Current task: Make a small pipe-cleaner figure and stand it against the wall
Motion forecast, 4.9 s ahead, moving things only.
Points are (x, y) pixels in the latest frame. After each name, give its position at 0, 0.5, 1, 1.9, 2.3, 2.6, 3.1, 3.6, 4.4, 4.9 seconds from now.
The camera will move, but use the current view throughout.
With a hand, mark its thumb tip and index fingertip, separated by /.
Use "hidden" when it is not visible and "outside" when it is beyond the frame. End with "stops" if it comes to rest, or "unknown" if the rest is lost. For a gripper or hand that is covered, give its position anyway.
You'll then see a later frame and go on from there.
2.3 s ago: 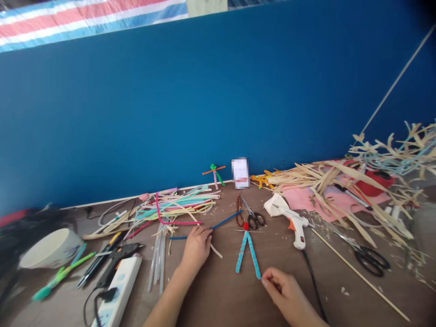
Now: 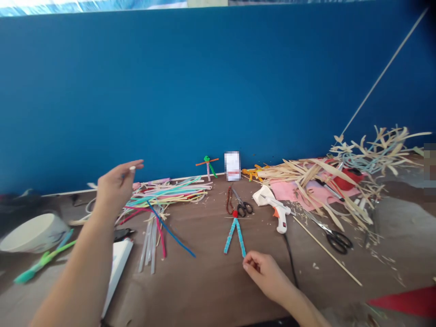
pipe-cleaner figure with red head and turquoise legs: (236, 229) (236, 229) (236, 229) (237, 233) (233, 238) (230, 236) (232, 240) (234, 242) (234, 244) (231, 248)
cream pipe cleaner: (131, 170) (198, 246) (241, 268) (332, 313) (330, 313) (251, 242) (297, 255) (297, 247) (297, 239) (290, 235)
left hand: (123, 167)/(128, 159) (236, 260)/(244, 267) (198, 258)/(203, 250) (235, 227)/(236, 219) (235, 234)/(236, 225) (230, 226)/(231, 225) (233, 228)/(233, 226) (236, 231)/(238, 232) (236, 236)/(237, 238) (233, 236)/(233, 240)
right hand: (247, 263)/(246, 269) (244, 251)/(236, 241) unknown

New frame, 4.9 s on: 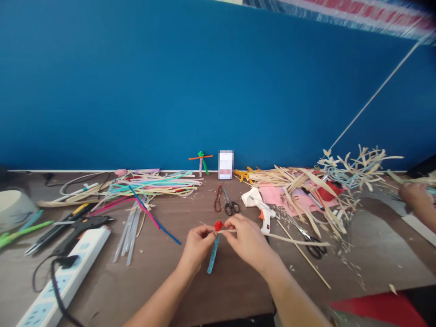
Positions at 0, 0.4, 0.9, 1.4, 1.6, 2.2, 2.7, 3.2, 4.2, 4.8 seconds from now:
pipe-cleaner figure with red head and turquoise legs: (215, 243) (210, 253) stops
cream pipe cleaner: (274, 236) (256, 264) (254, 254) (255, 264) (251, 265) (244, 265) (241, 271) (242, 278) (244, 273) (244, 273)
white hot glue gun: (266, 212) (266, 212) (267, 214) (267, 215) (248, 226) (237, 225) (233, 226) (229, 226) (227, 225) (224, 225)
left hand: (218, 232)/(219, 236) (215, 239)/(212, 246) (214, 238)/(211, 243) (213, 236)/(211, 241) (212, 236)/(211, 241) (211, 235)/(210, 239) (213, 236)/(212, 238) (214, 235)/(212, 240) (212, 237)/(212, 240) (210, 240)/(211, 242)
right hand: (227, 231)/(225, 230) (253, 222)/(253, 225) (266, 222)/(270, 226) (266, 228)/(265, 220) (250, 241)/(250, 230) (238, 243)/(235, 231) (233, 245)/(228, 231) (230, 244)/(225, 231) (231, 245)/(223, 232) (229, 246)/(220, 230)

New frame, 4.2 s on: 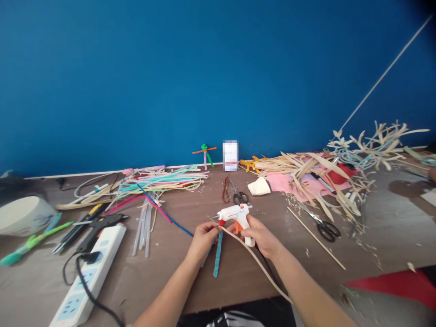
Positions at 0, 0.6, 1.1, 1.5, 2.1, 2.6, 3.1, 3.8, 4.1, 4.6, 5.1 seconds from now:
cream pipe cleaner: (258, 260) (257, 260) (258, 259) (262, 255) (262, 254) (262, 253) (267, 255) (263, 246) (264, 247) (281, 259) (282, 256)
white hot glue gun: (237, 215) (234, 216) (241, 212) (252, 222) (249, 223) (251, 223) (269, 207) (274, 197) (273, 200) stops
right hand: (242, 235)/(233, 222) (240, 236)/(230, 221) (245, 231)/(239, 220) (256, 239)/(253, 227) (254, 238)/(250, 221) (256, 237)/(251, 219) (271, 221)/(268, 212) (272, 201)/(273, 208) (275, 201)/(278, 207) (228, 232)/(227, 234) (232, 231)/(232, 236)

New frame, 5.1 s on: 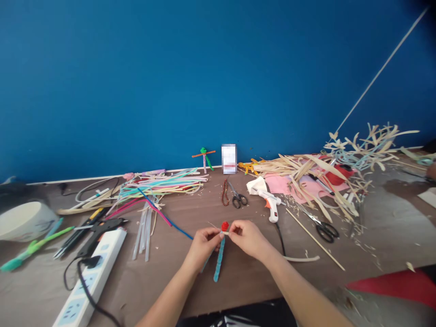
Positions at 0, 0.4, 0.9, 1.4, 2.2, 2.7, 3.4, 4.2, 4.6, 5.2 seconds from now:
cream pipe cleaner: (281, 257) (279, 254) (280, 254) (278, 253) (292, 259) (301, 267) (277, 255) (274, 261) (275, 250) (229, 226)
left hand: (226, 234)/(226, 237) (225, 234)/(226, 239) (225, 234)/(226, 238) (226, 234)/(225, 238) (225, 235)/(224, 240) (224, 235)/(223, 239) (219, 232)/(218, 231) (217, 225)/(218, 226) (222, 227)/(223, 227) (224, 228)/(223, 229)
right hand: (231, 233)/(231, 238) (229, 234)/(229, 238) (229, 234)/(230, 239) (229, 234)/(232, 240) (227, 235)/(233, 241) (226, 235)/(232, 241) (224, 230)/(229, 234) (226, 232)/(220, 229) (230, 233)/(227, 236) (229, 224)/(235, 233)

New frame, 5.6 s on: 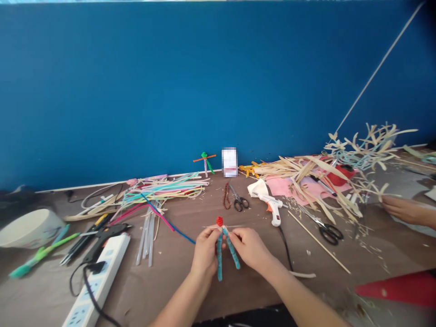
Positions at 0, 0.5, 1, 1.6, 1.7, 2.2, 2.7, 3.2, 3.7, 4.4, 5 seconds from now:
cream pipe cleaner: (294, 274) (232, 228) (232, 230) (227, 240) (230, 235) (231, 231) (230, 241) (232, 229) (232, 237) (230, 237) (235, 231)
right hand: (228, 234)/(229, 246) (238, 227)/(234, 233) (233, 230)/(236, 241) (231, 245)/(233, 255) (234, 237)/(235, 248) (232, 231)/(235, 242) (233, 245)/(236, 254) (234, 230)/(236, 243) (235, 241)/(244, 255) (232, 243)/(235, 258) (241, 224)/(244, 238)

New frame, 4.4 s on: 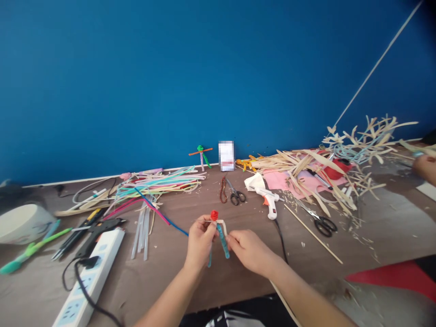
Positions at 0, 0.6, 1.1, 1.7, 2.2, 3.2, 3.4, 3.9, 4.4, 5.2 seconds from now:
pipe-cleaner figure with red head and turquoise legs: (217, 233) (220, 237) (218, 232) (218, 235) (220, 238) (217, 235) (217, 234) (218, 236) (215, 239) (214, 245)
cream pipe cleaner: (225, 231) (231, 225) (227, 231) (230, 224) (230, 224) (231, 229) (231, 228) (232, 224) (233, 224) (236, 229)
left hand: (217, 221)/(215, 221) (222, 225)/(221, 224) (217, 222)/(216, 221) (219, 223)/(217, 222) (227, 225)/(223, 223) (222, 220)/(222, 223) (221, 220)/(222, 223) (222, 224)/(222, 223) (225, 226)/(223, 231) (223, 228)/(221, 235)
right hand: (228, 237)/(231, 251) (237, 218)/(240, 231) (231, 239)/(239, 251) (236, 221)/(241, 235) (237, 220)/(240, 234) (238, 236)/(238, 242) (239, 235)/(239, 241) (239, 228)/(239, 233) (242, 219)/(241, 221) (243, 229)/(233, 222)

